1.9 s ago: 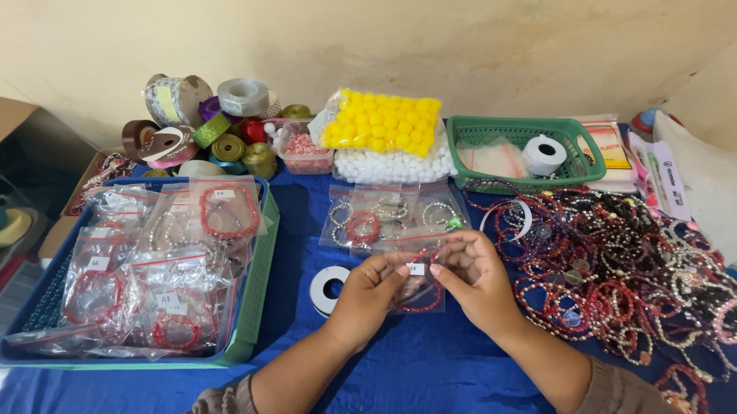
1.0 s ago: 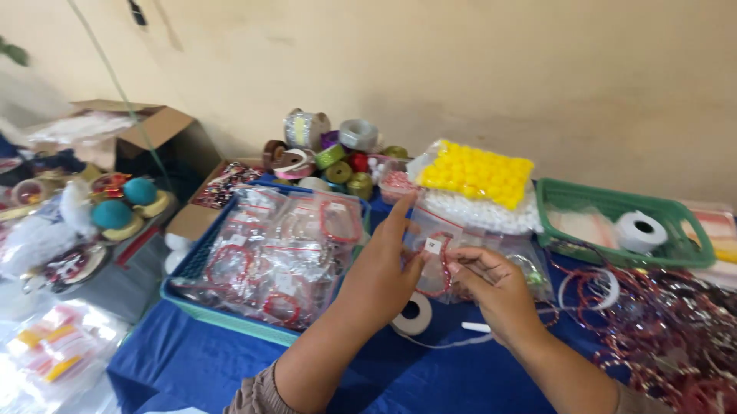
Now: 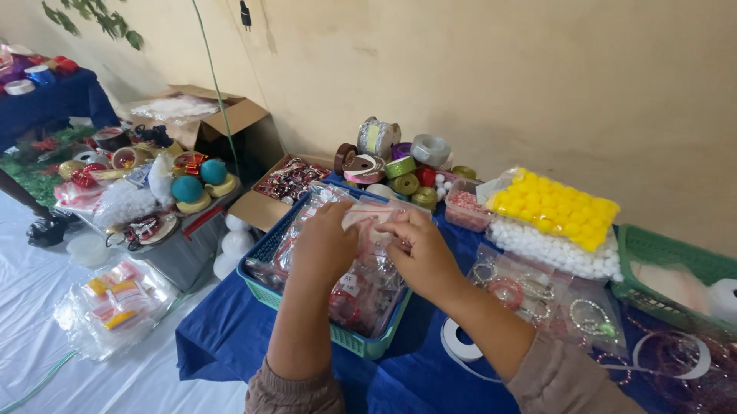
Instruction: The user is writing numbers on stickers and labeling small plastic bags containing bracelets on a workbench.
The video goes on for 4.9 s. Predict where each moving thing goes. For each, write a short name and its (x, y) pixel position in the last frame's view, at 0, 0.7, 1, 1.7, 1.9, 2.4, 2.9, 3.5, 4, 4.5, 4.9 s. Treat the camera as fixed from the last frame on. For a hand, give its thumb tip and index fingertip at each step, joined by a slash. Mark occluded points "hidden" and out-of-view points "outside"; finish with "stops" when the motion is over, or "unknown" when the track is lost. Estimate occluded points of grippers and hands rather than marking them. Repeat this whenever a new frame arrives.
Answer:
clear zip bag with a thin red bead bracelet: (368, 230) (326, 242) stops
black marker with white cap: (563, 386) (563, 386) (563, 386) (612, 380) (621, 386) outside (655, 403) (640, 401) (678, 402) (659, 387) (644, 389)
left hand: (355, 227)/(350, 203) (530, 337)/(538, 315) (562, 393)/(560, 372) (560, 380)/(552, 375) (561, 375)/(555, 372) (556, 366)/(554, 366) (559, 383)/(556, 382) (564, 380)/(565, 369) (561, 388)/(558, 382) stops
right hand: (388, 246)/(380, 229) (540, 335)/(537, 316) (596, 369)/(592, 351) (602, 394)/(601, 378) (608, 398)/(607, 383) (627, 394)/(631, 383) (594, 391)/(608, 370) (590, 386)/(601, 372) (626, 369)/(611, 350) (594, 374)/(588, 363) (590, 384)/(588, 382)

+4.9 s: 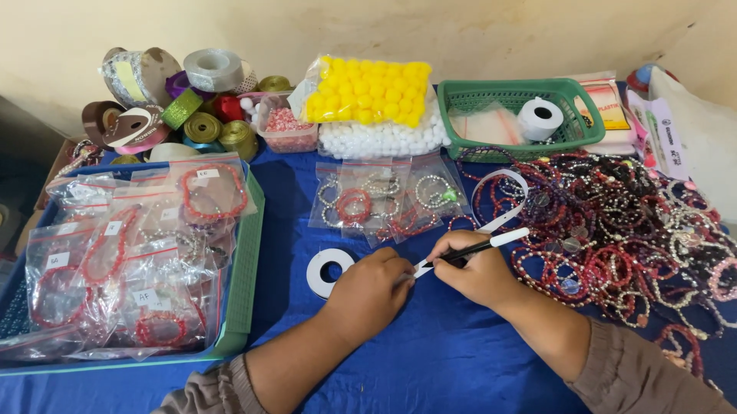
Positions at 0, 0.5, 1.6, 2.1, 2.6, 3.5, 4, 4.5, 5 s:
black marker with white cap: (474, 247) (474, 247) (473, 249) (495, 248) (418, 224) (421, 257) stops
left hand: (412, 284)/(411, 277) (411, 285)/(409, 278) (411, 284)/(410, 277) (411, 281)/(409, 269) (411, 281)/(410, 280) (409, 274)/(413, 269) (409, 274)/(413, 267) (411, 276)/(419, 264) (406, 280)/(423, 253)
right hand: (437, 261)/(435, 260) (435, 261)/(435, 258) (435, 260)/(438, 261) (453, 228)/(447, 209) (451, 234)/(454, 224) (420, 280)/(427, 256) (418, 275)/(423, 251) (417, 275)/(424, 246) (431, 260)/(433, 240)

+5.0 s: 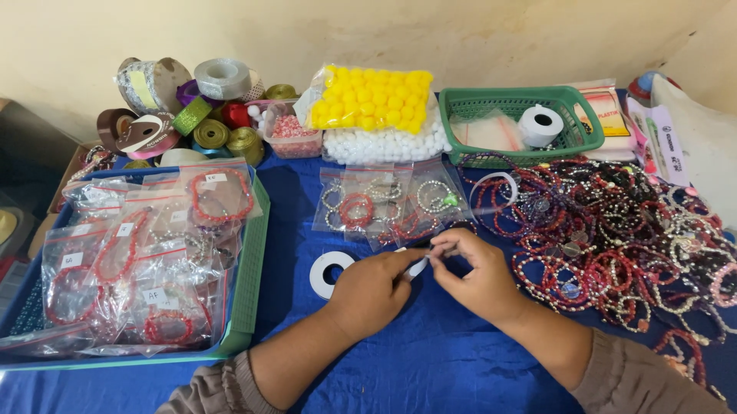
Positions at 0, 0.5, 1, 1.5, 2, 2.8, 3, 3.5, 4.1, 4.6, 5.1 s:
clear zip bag with a coiled red bracelet: (357, 204) (357, 204) (357, 204) (369, 208) (379, 212) (394, 213) (400, 224) (412, 265) (413, 272) (413, 276) (416, 278)
small white numbered sticker: (419, 267) (426, 260) (425, 263) (426, 256) (403, 179) (430, 174) (427, 178) (435, 216) (435, 236) (419, 253) (416, 256)
left hand: (408, 280)/(425, 254) (424, 275)/(422, 256) (420, 272)/(420, 266) (380, 235)/(379, 215) (386, 202)/(347, 172) (386, 178)/(387, 180) (392, 185)/(400, 190) (391, 242)/(408, 233) (397, 261)/(415, 243) (402, 255)/(420, 250) (404, 255)/(422, 257)
right hand: (433, 262)/(435, 241) (432, 259)/(438, 248) (431, 267)/(435, 239) (437, 261)/(442, 237) (408, 197)/(416, 171) (424, 196)/(444, 153) (422, 223)/(445, 168) (429, 259)/(457, 204) (447, 242)/(464, 208) (432, 255)/(443, 216) (427, 260)/(438, 215)

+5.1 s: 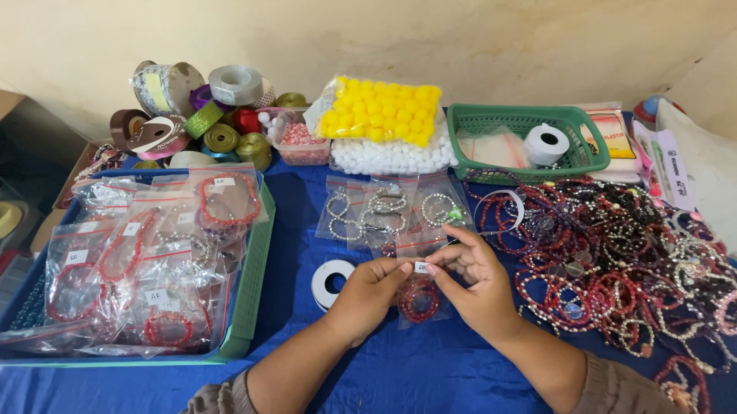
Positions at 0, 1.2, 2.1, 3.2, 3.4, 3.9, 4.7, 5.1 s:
clear zip bag with a coiled red bracelet: (420, 290) (421, 288) (415, 274) (302, 219) (218, 229) (175, 308) stops
small white numbered sticker: (421, 268) (419, 269) (409, 253) (309, 194) (229, 197) (205, 231) (170, 281) (170, 281)
left hand: (409, 267)/(427, 269) (415, 270)/(428, 268) (397, 257)/(412, 246) (248, 240)/(236, 180) (155, 234)/(134, 177) (111, 215)/(69, 180) (395, 299)/(390, 281) (402, 303)/(394, 302)
right hand: (432, 273)/(445, 228) (438, 265)/(462, 221) (438, 269)/(453, 228) (329, 249)/(317, 228) (259, 252)/(245, 231) (240, 265)/(230, 253) (425, 272)/(425, 261) (436, 264)/(428, 250)

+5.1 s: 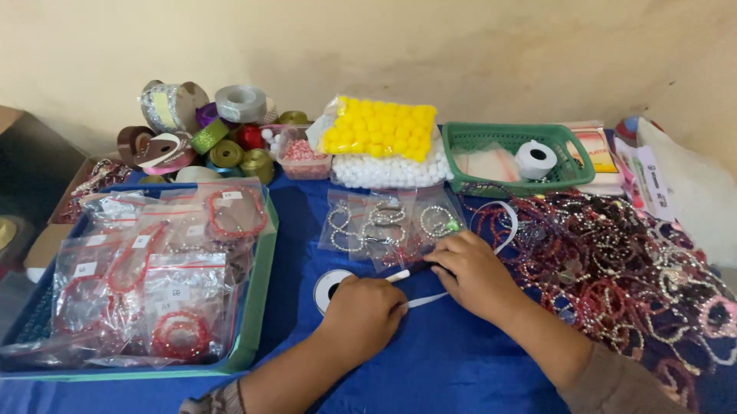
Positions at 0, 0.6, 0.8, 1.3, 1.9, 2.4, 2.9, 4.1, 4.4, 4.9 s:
black marker with white cap: (427, 266) (472, 271) (457, 278) (465, 265) (463, 265) (454, 267) (442, 270) (472, 273) stops
left hand: (405, 312)/(397, 311) (408, 303)/(404, 303) (409, 299)/(406, 297) (408, 295)/(406, 291) (410, 297)/(410, 290) (408, 300)/(417, 281) (410, 304)/(407, 300) stops
right hand: (437, 274)/(429, 261) (457, 269)/(452, 251) (427, 295)/(434, 273) (439, 277)/(444, 260) (437, 285)/(442, 259) (444, 284)/(436, 259) (431, 286)/(428, 265) (421, 274)/(446, 283) stops

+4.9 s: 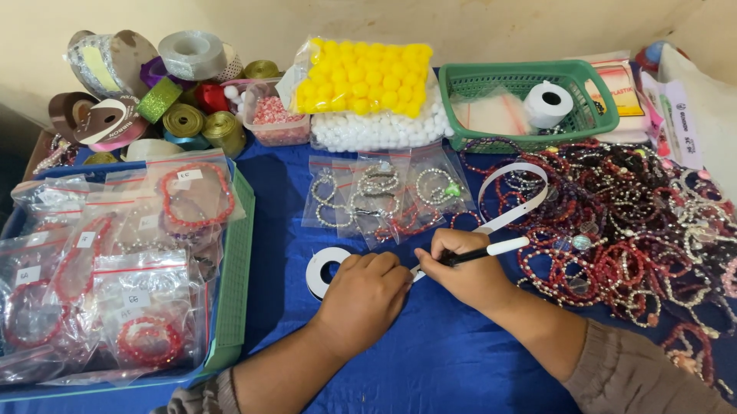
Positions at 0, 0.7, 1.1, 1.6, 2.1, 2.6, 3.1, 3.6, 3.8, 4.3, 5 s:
black marker with white cap: (472, 254) (476, 253) (475, 254) (474, 254) (509, 238) (428, 233) (422, 249) (433, 243) stops
right hand: (418, 253)/(444, 262) (421, 250)/(447, 260) (420, 249)/(447, 260) (420, 251)/(446, 262) (440, 234)/(462, 249) (430, 246)/(431, 226) (429, 254)/(425, 237) (430, 283)/(430, 265) (426, 286)/(421, 258) (421, 287)/(420, 247) (417, 286)/(420, 243)

